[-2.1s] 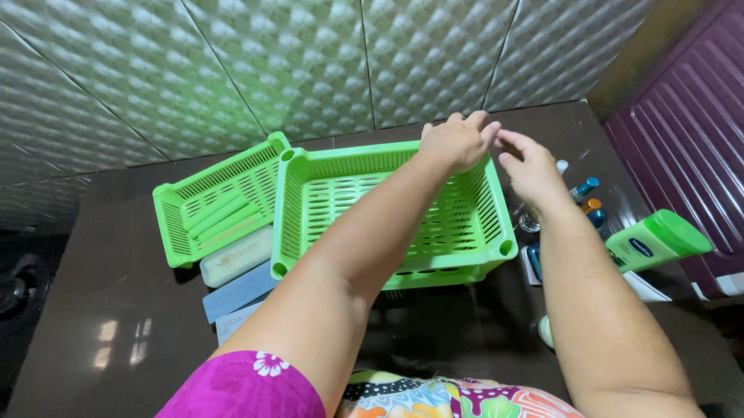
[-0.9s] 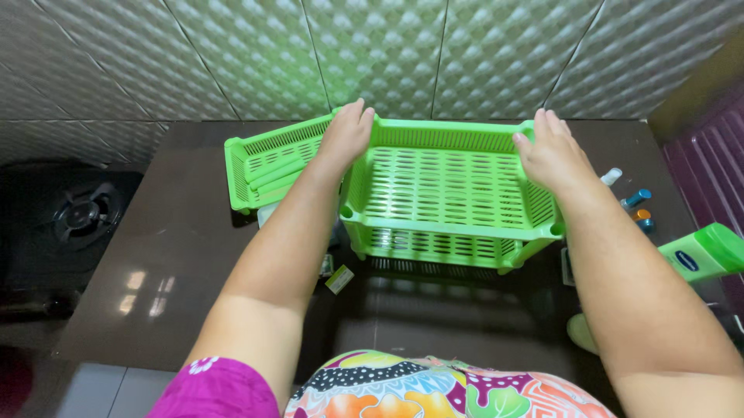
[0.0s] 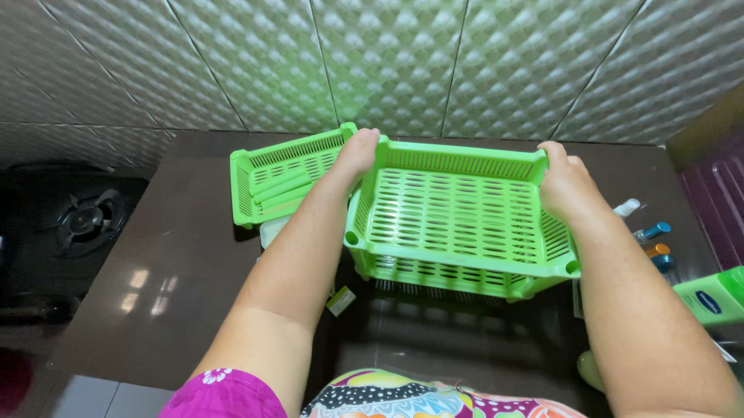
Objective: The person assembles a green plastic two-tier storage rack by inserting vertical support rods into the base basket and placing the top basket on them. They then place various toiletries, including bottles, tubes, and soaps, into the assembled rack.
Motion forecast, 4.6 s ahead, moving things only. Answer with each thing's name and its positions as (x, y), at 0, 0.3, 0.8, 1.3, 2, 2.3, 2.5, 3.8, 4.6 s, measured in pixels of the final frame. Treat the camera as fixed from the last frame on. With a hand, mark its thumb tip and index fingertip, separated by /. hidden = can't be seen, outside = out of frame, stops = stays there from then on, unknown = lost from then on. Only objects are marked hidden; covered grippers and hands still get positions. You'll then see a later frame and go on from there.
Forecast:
green plastic support rod: (278, 181) (278, 181) (278, 181) (304, 172) (313, 171) (333, 128) (360, 115) (591, 104) (599, 104)
green plastic support rod: (281, 189) (281, 189) (281, 189) (309, 180) (318, 179) (327, 135) (346, 123) (436, 180) (443, 179)
green plastic support rod: (287, 197) (287, 197) (287, 197) (316, 188) (320, 187) (321, 125) (334, 74) (436, 135) (443, 134)
green plastic support rod: (285, 208) (285, 208) (285, 208) (317, 197) (318, 191) (315, 132) (329, 114) (422, 166) (428, 168)
left hand: (377, 128)/(380, 136) (364, 170)/(371, 164) (378, 203)/(367, 179) (307, 194)/(296, 159) (314, 203)/(307, 174) (332, 158)/(318, 126) (367, 135)/(353, 105) (454, 187)/(444, 167) (460, 189)/(448, 163)
right hand: (546, 173)/(545, 145) (542, 182)/(574, 143) (554, 211)/(588, 174) (585, 218)/(624, 170) (564, 213)/(595, 164) (527, 221)/(528, 195) (515, 217)/(516, 194) (590, 103)/(623, 57) (497, 154)/(514, 125)

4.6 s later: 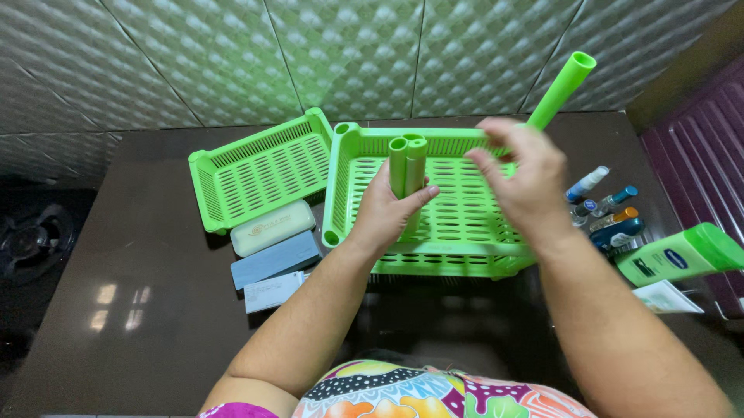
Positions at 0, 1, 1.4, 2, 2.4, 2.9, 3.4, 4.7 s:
green plastic support rod: (415, 180) (379, 107) (353, 99) (341, 107) (337, 111) (344, 108) stops
green plastic support rod: (410, 138) (437, 171) (441, 166) (438, 171) (431, 179) (434, 171) (442, 188) (593, 214)
green plastic support rod: (398, 174) (426, 177) (427, 173) (425, 178) (420, 184) (423, 178) (430, 180) (407, 167)
left hand: (434, 188)/(419, 161) (450, 185)/(439, 165) (452, 186)/(443, 171) (450, 186)/(442, 172) (448, 185)/(441, 172) (443, 188)/(433, 168) (450, 192)/(448, 174) (426, 173)/(425, 165)
right hand: (467, 151)/(483, 121) (415, 88)/(399, 75) (370, 80)/(353, 65) (343, 84)/(322, 60) (341, 89)/(318, 54) (345, 88)/(322, 49) (452, 155)/(441, 131) (585, 202)/(626, 160)

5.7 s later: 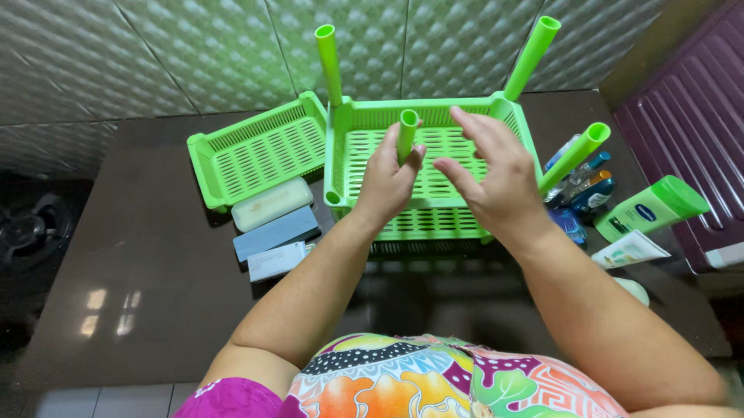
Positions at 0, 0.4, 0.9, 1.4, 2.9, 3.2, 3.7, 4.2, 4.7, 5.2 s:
green slotted plastic basket with capped corners: (259, 154) (259, 154) (259, 154) (259, 154) (259, 154) (259, 154) (279, 151) (274, 153) (218, 118) (290, 47)
green plastic support rod: (406, 139) (388, 156) (382, 159) (350, 165) (299, 186) (296, 187) (304, 189) stops
left hand: (420, 151)/(411, 125) (412, 176)/(389, 130) (362, 201)/(343, 186) (360, 199)/(339, 182) (358, 205)/(335, 190) (326, 207)/(311, 183) (238, 191)/(221, 198) (219, 193)/(222, 203) (144, 182)/(159, 181) (145, 107)/(168, 84)
right hand: (436, 165)/(454, 111) (394, 157)/(391, 136) (392, 143)/(392, 108) (376, 134)/(370, 96) (330, 175)/(304, 134) (332, 178)/(306, 137) (375, 196)/(361, 153) (385, 218)/(376, 195) (379, 214)/(371, 182) (414, 101)/(431, 38)

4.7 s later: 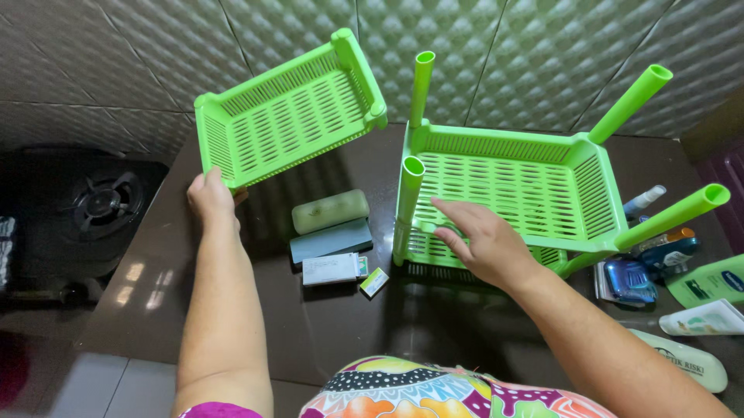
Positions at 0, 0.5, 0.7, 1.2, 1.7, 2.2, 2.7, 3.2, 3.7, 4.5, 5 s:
green slotted plastic basket with capped corners: (291, 116) (396, 59) (493, 45) (573, 39) (577, 32) (552, 79) (527, 113) (534, 110) (531, 110) (536, 66) (564, 47)
green plastic support rod: (420, 91) (420, 91) (420, 91) (420, 91) (420, 91) (420, 91) hidden hidden hidden hidden (382, 87)
left hand: (214, 165)/(226, 167) (242, 98)/(263, 81) (304, 70)/(324, 40) (386, 36)/(403, 51) outside/(398, 42) (371, 90)/(391, 63) (376, 155)/(377, 132) (379, 153)/(380, 134) (406, 73)/(410, 54) (396, 22)/(403, 10) (396, 17)/outside
right hand: (437, 232)/(434, 199) (512, 127)/(551, 69) (649, 93)/(691, 52) outside outside outside (676, 172)/(711, 147) (681, 169)/(719, 150) (686, 173)/(719, 155) (729, 140)/outside outside

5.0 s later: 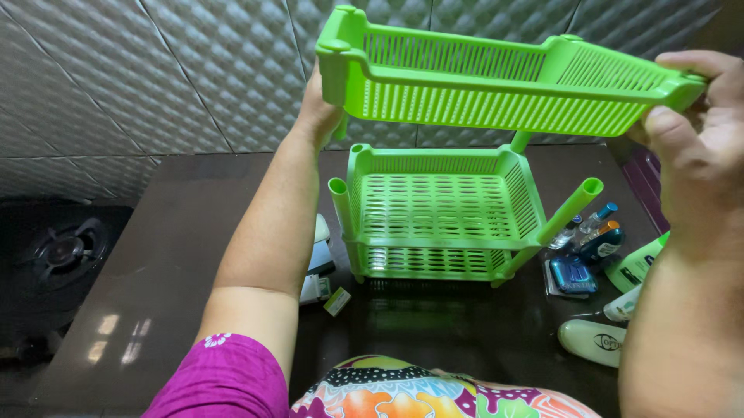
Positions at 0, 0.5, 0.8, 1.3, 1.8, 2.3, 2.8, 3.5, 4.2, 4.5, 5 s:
green slotted plastic basket with capped corners: (494, 79) (521, 74) (530, 83) (497, 86) (496, 88) (493, 97) (487, 109) (489, 121) (485, 131) stops
green plastic support rod: (342, 123) (347, 118) (345, 117) (354, 140) (357, 143) hidden hidden hidden hidden hidden hidden
left hand: (350, 60)/(351, 43) (333, 83)/(357, 78) (325, 79)/(353, 93) (344, 75)/(372, 66) (362, 88)/(380, 86) (357, 82)/(376, 76) (344, 66)/(371, 57) (363, 87)/(371, 76) (376, 103)/(371, 75) (372, 97)/(374, 74) (342, 74)/(375, 79)
right hand: (646, 114)/(667, 76) (636, 112)/(663, 99) (640, 123)/(665, 114) (619, 137)/(647, 121) (616, 141)/(648, 123) (614, 150)/(647, 128) (597, 153)/(637, 138) (587, 175)/(627, 157) (578, 191)/(623, 171) stops

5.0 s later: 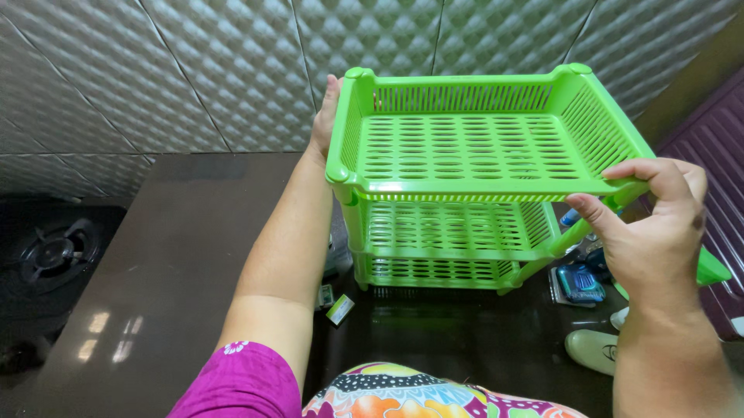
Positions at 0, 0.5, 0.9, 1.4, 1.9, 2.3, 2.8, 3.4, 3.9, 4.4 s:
green slotted plastic basket with capped corners: (477, 139) (484, 139) (484, 139) (472, 141) (471, 144) (470, 146) (472, 154) (473, 155) (475, 156) (478, 146)
left hand: (334, 79)/(368, 83) (353, 73)/(375, 87) (350, 74)/(366, 83) (345, 76)/(362, 83) (347, 77)/(369, 87) (345, 76)/(370, 84) (350, 83)/(373, 91) (350, 81)/(369, 91) (351, 78)/(367, 75) (394, 145)/(368, 102)
right hand: (569, 203)/(614, 182) (582, 201)/(621, 172) (578, 194)/(618, 168) (644, 184)/(637, 160) (628, 199)/(631, 172) (623, 209)/(629, 178) (594, 75)/(550, 98) (584, 80)/(551, 104) (598, 76)/(582, 74) (569, 158)/(598, 114)

